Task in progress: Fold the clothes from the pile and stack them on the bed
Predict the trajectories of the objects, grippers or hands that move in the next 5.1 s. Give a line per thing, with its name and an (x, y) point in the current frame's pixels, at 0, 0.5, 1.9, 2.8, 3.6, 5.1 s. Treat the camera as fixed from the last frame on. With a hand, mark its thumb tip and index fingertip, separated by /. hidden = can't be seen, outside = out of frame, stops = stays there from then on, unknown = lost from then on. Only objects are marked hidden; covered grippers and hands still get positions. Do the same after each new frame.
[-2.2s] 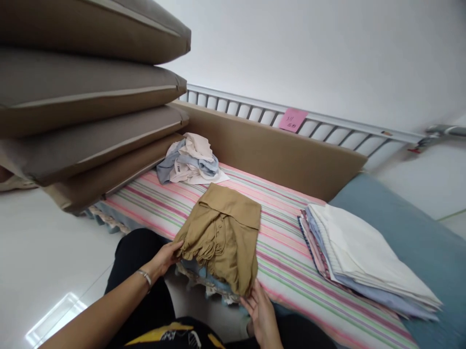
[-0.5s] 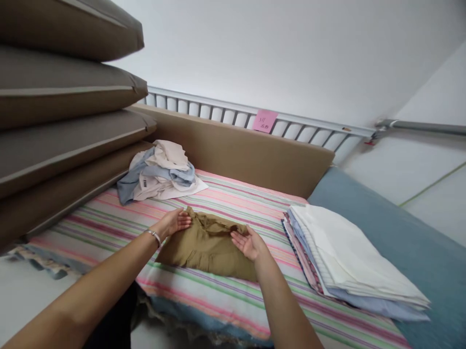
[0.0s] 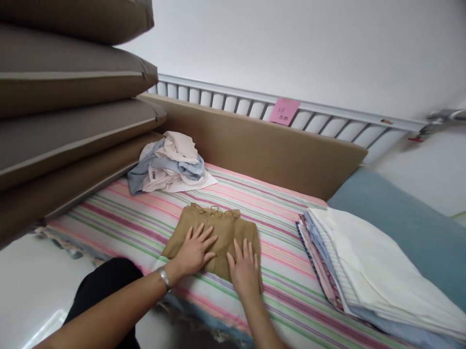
left hand: (215, 253)/(219, 237) (215, 257)/(221, 241) (182, 221)/(182, 223) (186, 217)/(186, 224) (188, 206)/(189, 208) (185, 231)/(185, 231)
right hand: (229, 252)/(235, 239) (227, 240)/(233, 227) (241, 242)/(247, 233) (255, 224)/(255, 229) (258, 229)/(254, 235) (244, 253)/(243, 249)

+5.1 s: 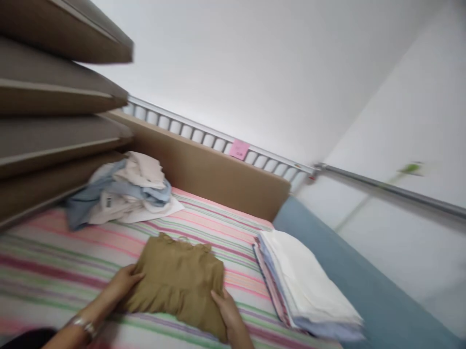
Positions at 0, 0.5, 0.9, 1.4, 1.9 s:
khaki shorts: (178, 281) (170, 334) outside (351, 282) (304, 272)
left hand: (146, 274)/(145, 273) (121, 329)/(126, 327) (172, 309)/(173, 309) (290, 219)/(290, 216) (277, 233)/(275, 232)
right hand: (211, 289)/(209, 284) (190, 299)/(187, 295) unknown

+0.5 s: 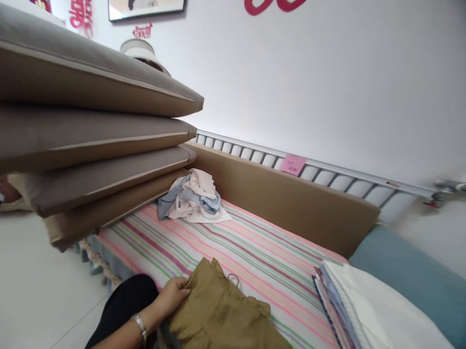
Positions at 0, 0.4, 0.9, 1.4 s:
khaki shorts: (222, 315) outside outside (409, 338)
left hand: (188, 293)/(191, 293) (225, 289)/(225, 291) (363, 244)/(364, 242) (353, 268)/(350, 268)

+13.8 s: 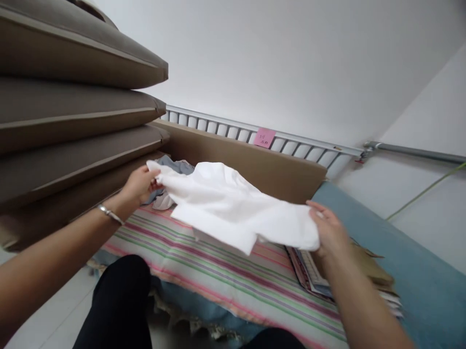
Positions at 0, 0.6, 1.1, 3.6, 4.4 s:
white short-sleeved shirt: (229, 207) (212, 240) (210, 237) (213, 252) (212, 254)
left hand: (162, 171)/(161, 168) (163, 255)/(161, 254) (167, 240)/(165, 237) (162, 244)/(160, 241) (174, 282)/(171, 283)
right hand: (305, 207)/(306, 201) (266, 287)/(261, 291) (225, 273)/(227, 283) (266, 280)/(265, 278) unknown

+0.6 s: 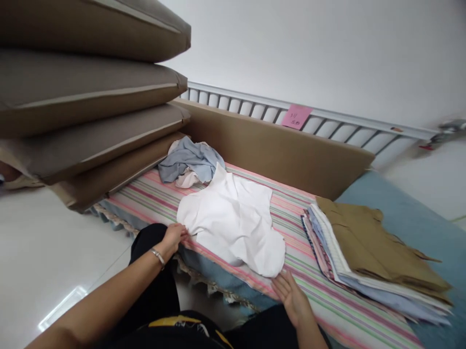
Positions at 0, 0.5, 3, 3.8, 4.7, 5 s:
white short-sleeved shirt: (232, 219) (230, 216) (231, 230) (231, 232) (211, 224) (205, 228)
left hand: (186, 227)/(184, 226) (190, 215)/(187, 212) (185, 218)/(183, 215) (196, 251)/(193, 251) (205, 250)/(209, 241) (197, 251)/(206, 244)
right hand: (284, 268)/(278, 271) (244, 249)/(245, 258) (284, 262)/(282, 260) unknown

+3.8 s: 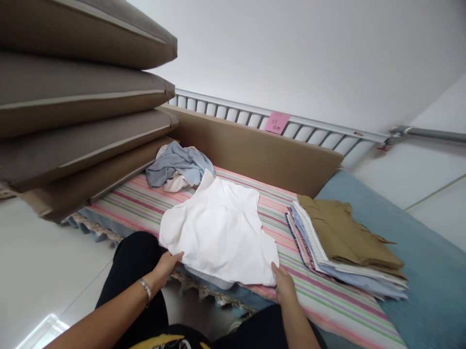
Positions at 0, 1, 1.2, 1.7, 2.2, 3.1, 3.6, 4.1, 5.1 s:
white short-sleeved shirt: (220, 233) (198, 224) (193, 230) (223, 215) (232, 220) (233, 216) (239, 228) (234, 226) (233, 228)
left hand: (185, 254)/(182, 255) (192, 248)/(196, 241) (183, 249)/(193, 243) (112, 184)/(118, 183) unknown

